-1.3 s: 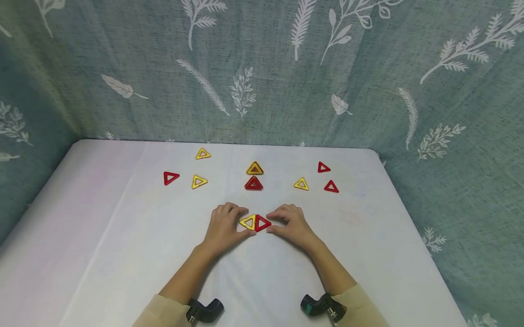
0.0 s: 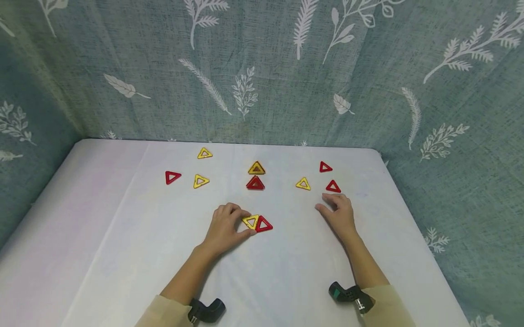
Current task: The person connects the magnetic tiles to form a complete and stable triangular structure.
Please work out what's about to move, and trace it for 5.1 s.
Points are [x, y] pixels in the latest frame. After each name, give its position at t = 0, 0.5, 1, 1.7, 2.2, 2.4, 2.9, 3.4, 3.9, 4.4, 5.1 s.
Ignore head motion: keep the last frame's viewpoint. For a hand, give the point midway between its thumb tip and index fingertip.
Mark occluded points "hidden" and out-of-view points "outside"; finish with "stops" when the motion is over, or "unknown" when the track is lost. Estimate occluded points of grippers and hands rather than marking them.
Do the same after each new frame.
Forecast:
red triangular magnetic tile: [263, 225] [262, 225] [263, 228] [263, 229] [263, 231] [264, 231] [264, 230] [256, 232] [254, 232] [251, 231] [250, 229]
red triangular magnetic tile: [333, 187] [333, 187] [329, 188] [317, 202] [304, 210] [297, 212] [277, 213] [271, 219] [271, 220] [271, 224] [271, 227]
right hand: [311, 200] [325, 187] [322, 187] [311, 202] [300, 209] [292, 211] [273, 212] [267, 217] [267, 218] [281, 202] [293, 183]

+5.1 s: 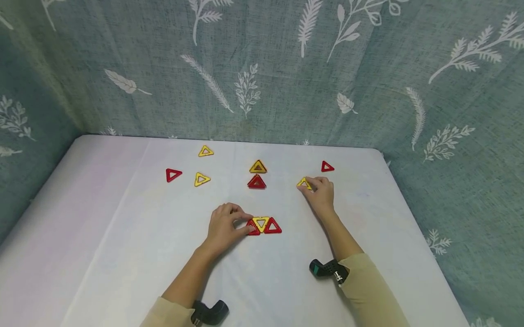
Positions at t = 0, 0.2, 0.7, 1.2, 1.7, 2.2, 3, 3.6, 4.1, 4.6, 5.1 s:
red triangular magnetic tile: [251, 228] [251, 230] [250, 228] [250, 226] [250, 223] [252, 220] [253, 219] [253, 219] [256, 218] [258, 222] [263, 224]
red triangular magnetic tile: [273, 227] [272, 232] [271, 235] [271, 234] [270, 233] [267, 236] [267, 236] [265, 239] stops
yellow triangular magnetic tile: [304, 183] [300, 187] [292, 197] [283, 207] [274, 214] [274, 218] [274, 218] [274, 220] [273, 221] [267, 222] [261, 223]
right hand: [295, 182] [292, 185] [284, 195] [274, 205] [265, 214] [264, 219] [273, 219] [271, 221] [270, 224] [265, 226] [261, 227]

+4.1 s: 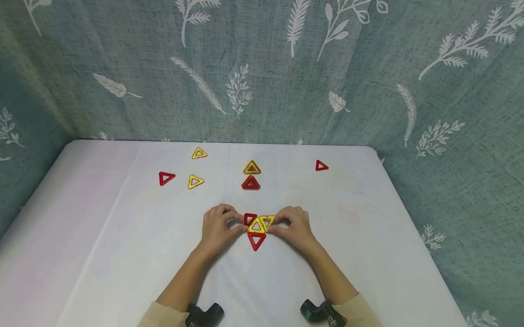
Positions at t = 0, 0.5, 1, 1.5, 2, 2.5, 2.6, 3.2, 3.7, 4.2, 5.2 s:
yellow triangular magnetic tile: [257, 226] [256, 227] [256, 228] [257, 228] [254, 233] [250, 233] [249, 234] [248, 234] [250, 235] [252, 236] [250, 220]
red triangular magnetic tile: [250, 219] [252, 223] [257, 225] [258, 226] [255, 231] [252, 231] [250, 231] [247, 230] hidden hidden hidden
yellow triangular magnetic tile: [267, 222] [261, 223] [255, 224] [256, 225] [251, 232] [248, 232] [247, 233] [247, 232] [250, 234] [250, 236] [250, 218]
left hand: [239, 224] [242, 224] [244, 223] [244, 226] [243, 222] [243, 232] [243, 233] [243, 231] [245, 233] [247, 235] [241, 218]
right hand: [264, 225] [259, 227] [255, 228] [251, 235] [248, 240] [255, 238] [256, 237] [258, 234] [252, 231] [250, 234] [249, 219]

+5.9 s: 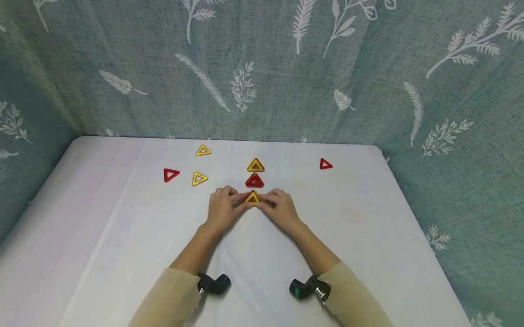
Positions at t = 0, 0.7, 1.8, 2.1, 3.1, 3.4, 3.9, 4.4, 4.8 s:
yellow triangular magnetic tile: [199, 178] [199, 178] [199, 178] [200, 178] [204, 186] [207, 194] [211, 205] [213, 214] [217, 224]
red triangular magnetic tile: [325, 163] [325, 163] [325, 163] [325, 165] [322, 171] [320, 177] [316, 186] [308, 198] [285, 216]
left hand: [244, 199] [243, 197] [197, 188] [194, 181] [199, 185] [202, 193] [206, 205] [209, 213] [213, 222]
right hand: [252, 200] [253, 199] [299, 180] [314, 169] [313, 171] [312, 177] [308, 186] [299, 198] [277, 215]

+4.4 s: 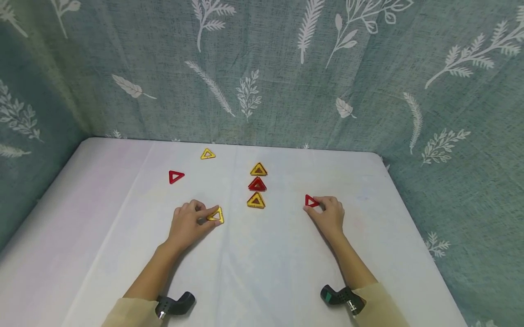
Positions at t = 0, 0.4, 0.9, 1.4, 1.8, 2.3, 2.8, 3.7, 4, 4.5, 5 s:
yellow triangular magnetic tile: [217, 215] [220, 225] [228, 232] [242, 235] [248, 235] [252, 237] stops
red triangular magnetic tile: [310, 202] [288, 218] [273, 228] [266, 232] [265, 231] [263, 234] stops
left hand: [213, 215] [217, 224] [224, 231] [238, 233] [245, 234] [247, 234] [245, 234] [199, 213] [191, 205] [171, 181] [167, 176]
right hand: [301, 202] [279, 218] [265, 229] [258, 234] [256, 235] stops

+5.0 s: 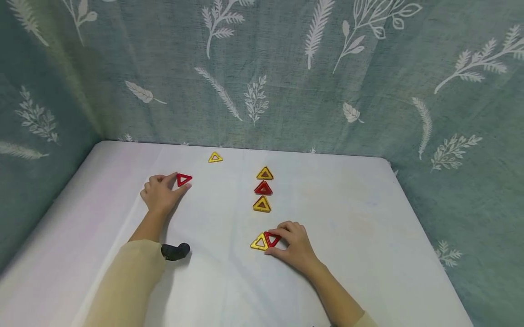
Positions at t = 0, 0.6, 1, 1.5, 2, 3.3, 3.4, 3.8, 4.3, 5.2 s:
red triangular magnetic tile: [183, 179] [195, 190] [208, 204] [222, 218] [234, 225] [252, 235] [252, 234] [256, 232] [259, 230] [261, 230]
left hand: [175, 178] [185, 190] [199, 203] [214, 216] [226, 225] [249, 238] [250, 237] [253, 235] [246, 227] [213, 185]

